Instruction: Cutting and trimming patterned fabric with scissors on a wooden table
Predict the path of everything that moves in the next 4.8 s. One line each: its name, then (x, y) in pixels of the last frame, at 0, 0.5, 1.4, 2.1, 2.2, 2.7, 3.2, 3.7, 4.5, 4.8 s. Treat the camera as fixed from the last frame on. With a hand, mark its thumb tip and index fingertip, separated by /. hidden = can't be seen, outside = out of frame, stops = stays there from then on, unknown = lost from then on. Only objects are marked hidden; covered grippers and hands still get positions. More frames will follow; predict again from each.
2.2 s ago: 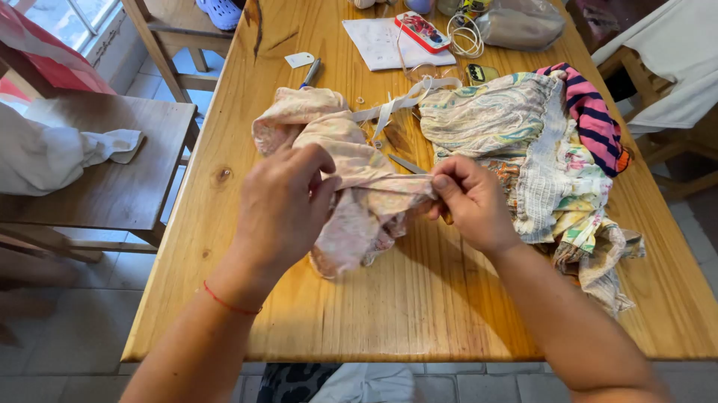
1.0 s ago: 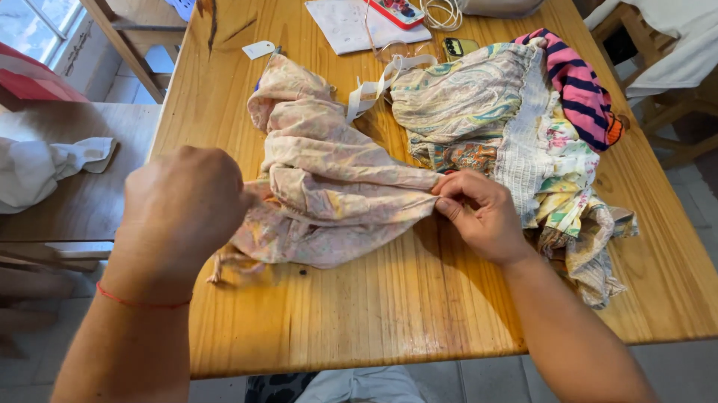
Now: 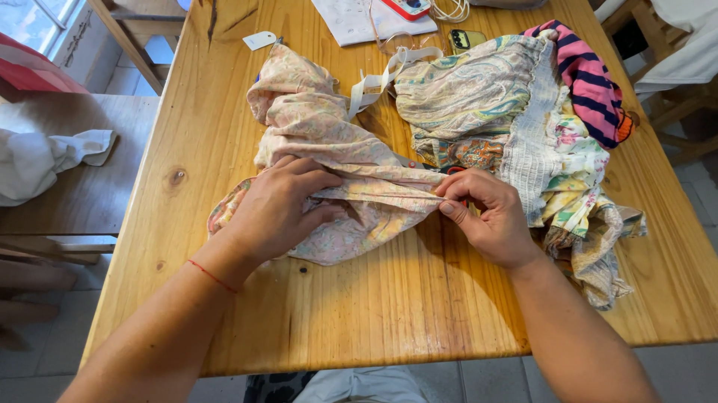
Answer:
pink floral garment: (325, 162) (329, 161) (325, 171) (334, 169) (346, 178) (322, 156) (344, 166) (398, 178) (323, 165) (309, 167)
left hand: (339, 212)/(342, 185) (305, 183)/(319, 171) (298, 179)/(300, 173) (294, 147)/(311, 142) (362, 139)/(369, 142) (369, 202)/(372, 200) (378, 211)/(383, 208) (444, 216)/(451, 225) (391, 212)/(393, 212) (381, 227)/(378, 225)
right hand: (437, 199)/(444, 205) (439, 194)/(441, 199) (417, 181)/(421, 190) (419, 192)/(421, 194) (421, 195)/(423, 192) (426, 184)/(428, 190) (442, 210)/(445, 213) (486, 251)/(483, 247) (390, 222)/(391, 222) (384, 216)/(383, 216)

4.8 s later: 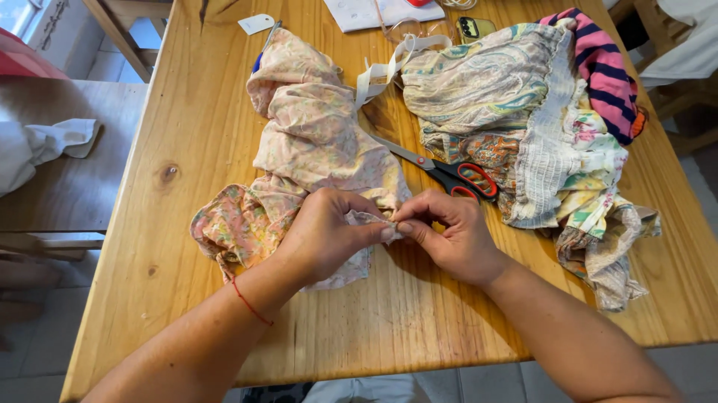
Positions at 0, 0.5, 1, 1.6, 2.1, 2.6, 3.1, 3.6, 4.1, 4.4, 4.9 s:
pink floral garment: (314, 166) (313, 166) (312, 164) (304, 156) (305, 157) (306, 154) (307, 159) (307, 157) (305, 159) (306, 158) (311, 160)
black and red scissors: (435, 169) (432, 166) (438, 172) (407, 203) (406, 206) (413, 207) (406, 213) (413, 210) (407, 214) (417, 208) (441, 189)
left hand: (392, 229)/(388, 227) (383, 226)/(389, 218) (375, 219)/(376, 210) (377, 201)/(370, 194) (379, 207)/(371, 198) (360, 206)/(362, 191) (367, 217)/(371, 210) (355, 215)/(360, 206) (363, 218)/(370, 210) (369, 222)/(372, 208) (331, 211)/(338, 208)
right hand: (396, 219)/(395, 218) (456, 183)/(459, 163) (470, 196)/(475, 182) (421, 252)/(436, 198) (419, 245)/(438, 208) (433, 231)/(451, 212) (412, 251)/(438, 215) (421, 236)/(451, 214) (411, 244)/(440, 215) (428, 237)/(454, 216) (444, 217)/(471, 199)

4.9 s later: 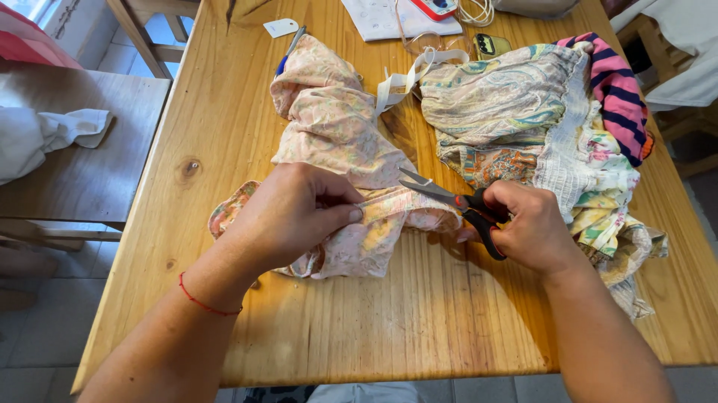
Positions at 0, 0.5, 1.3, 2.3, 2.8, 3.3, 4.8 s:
black and red scissors: (461, 201) (450, 210) (444, 213) (436, 218) (430, 224) stops
left hand: (356, 215)/(362, 213) (379, 202)/(374, 192) (387, 213)/(385, 200) (384, 213)/(388, 204) (385, 229)/(390, 216) (377, 218)/(383, 206) (381, 220)/(389, 212)
right hand: (460, 230)/(487, 214) (456, 231)/(481, 218) (457, 231)/(478, 218) (446, 242)/(466, 224) (435, 253)/(462, 227) (451, 240)/(461, 225) (431, 247)/(458, 227)

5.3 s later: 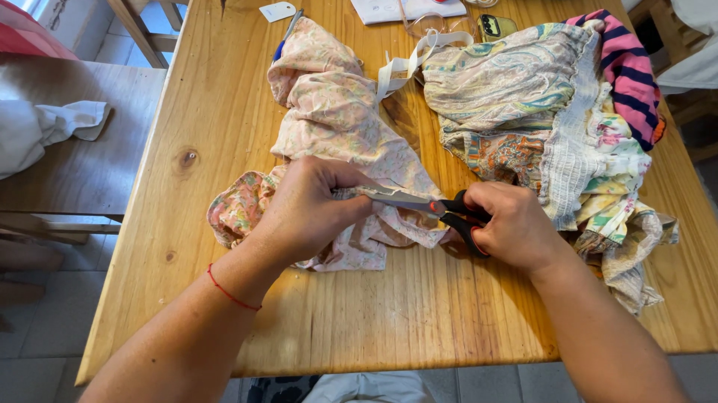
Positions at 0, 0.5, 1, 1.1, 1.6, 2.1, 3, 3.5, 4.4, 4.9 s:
pink floral garment: (332, 149) (332, 152) (332, 150) (333, 153) (332, 153) (331, 162) (352, 162) (349, 162) (336, 142) (347, 153)
black and red scissors: (436, 206) (429, 210) (432, 208) (430, 208) (428, 211) (462, 161) (521, 149) (533, 145) (522, 155) (526, 154)
left hand: (371, 206)/(380, 200) (375, 212)/(383, 206) (379, 215)/(382, 210) (381, 210)/(384, 206) (376, 213)/(381, 205) (399, 234)/(399, 175) (323, 213)/(344, 179) (286, 165)/(296, 134) (407, 195)/(404, 194) (408, 220)/(408, 206)
right hand: (443, 231)/(472, 215) (431, 244)/(458, 218) (438, 236)/(464, 218) (431, 246)/(458, 221) (436, 240)/(463, 218) (409, 229)/(413, 205) (461, 205)/(461, 193) (467, 195)/(476, 186) (449, 203)/(460, 188) (456, 202)/(466, 187)

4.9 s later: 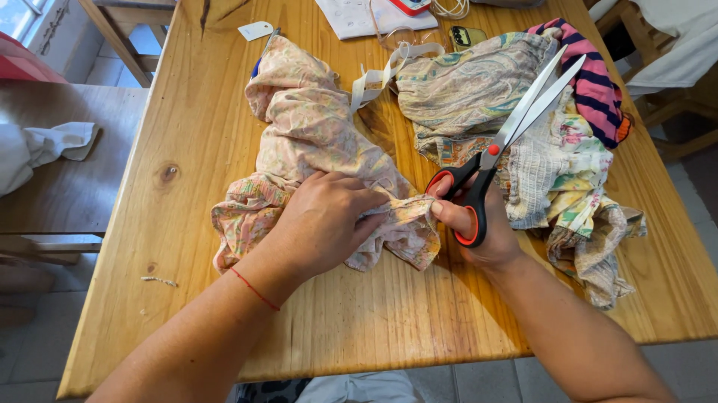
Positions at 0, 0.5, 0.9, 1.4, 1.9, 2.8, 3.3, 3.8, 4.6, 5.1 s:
black and red scissors: (491, 154) (498, 152) (499, 152) (470, 165) (462, 170) (455, 174) (447, 178) (456, 172) (461, 170) (463, 169)
left hand: (382, 222)/(383, 209) (374, 210)/(379, 205) (374, 207)/(372, 208) (371, 194)/(367, 198) (387, 218)/(393, 207) (381, 215)/(388, 211) (383, 220)/(381, 210) (358, 204)/(366, 203) (356, 203)/(361, 199) (358, 204)/(351, 199)
right hand: (429, 203)/(439, 189) (433, 201)/(444, 188) (434, 201)/(444, 187) (419, 213)/(428, 200) (412, 214)/(421, 203) (399, 221)/(412, 202) (389, 224)/(402, 208) (403, 218)/(414, 204) (408, 216)/(417, 205) (409, 215)/(419, 204)

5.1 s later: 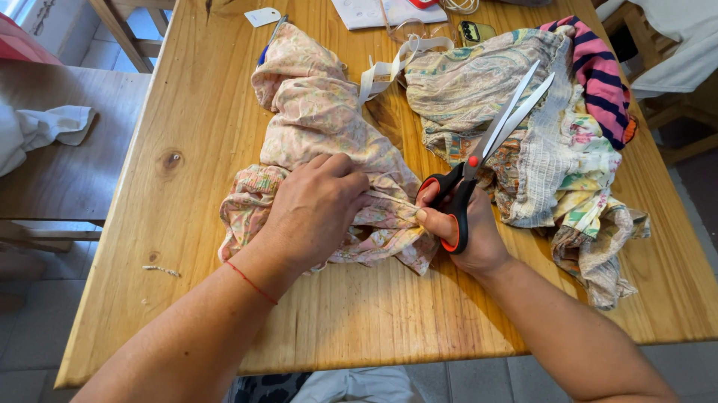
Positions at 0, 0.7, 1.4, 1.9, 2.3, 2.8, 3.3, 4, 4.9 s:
black and red scissors: (471, 166) (466, 171) (457, 179) (451, 182) (409, 211) (409, 207) (411, 206) stops
left hand: (364, 199)/(358, 193) (383, 205)/(374, 208) (392, 215)/(396, 207) (394, 221)/(392, 216) (375, 207)/(382, 199) (366, 203)/(365, 194) (367, 200)/(367, 192) (369, 198)/(367, 191) (368, 210)/(371, 198)
right hand: (415, 211)/(425, 200) (411, 213)/(422, 200) (402, 220)/(412, 205) (395, 224)/(408, 209) (409, 243)/(433, 211) (409, 247)/(436, 217) (411, 237)/(442, 217) (414, 232)/(444, 219) (413, 228)/(446, 217)

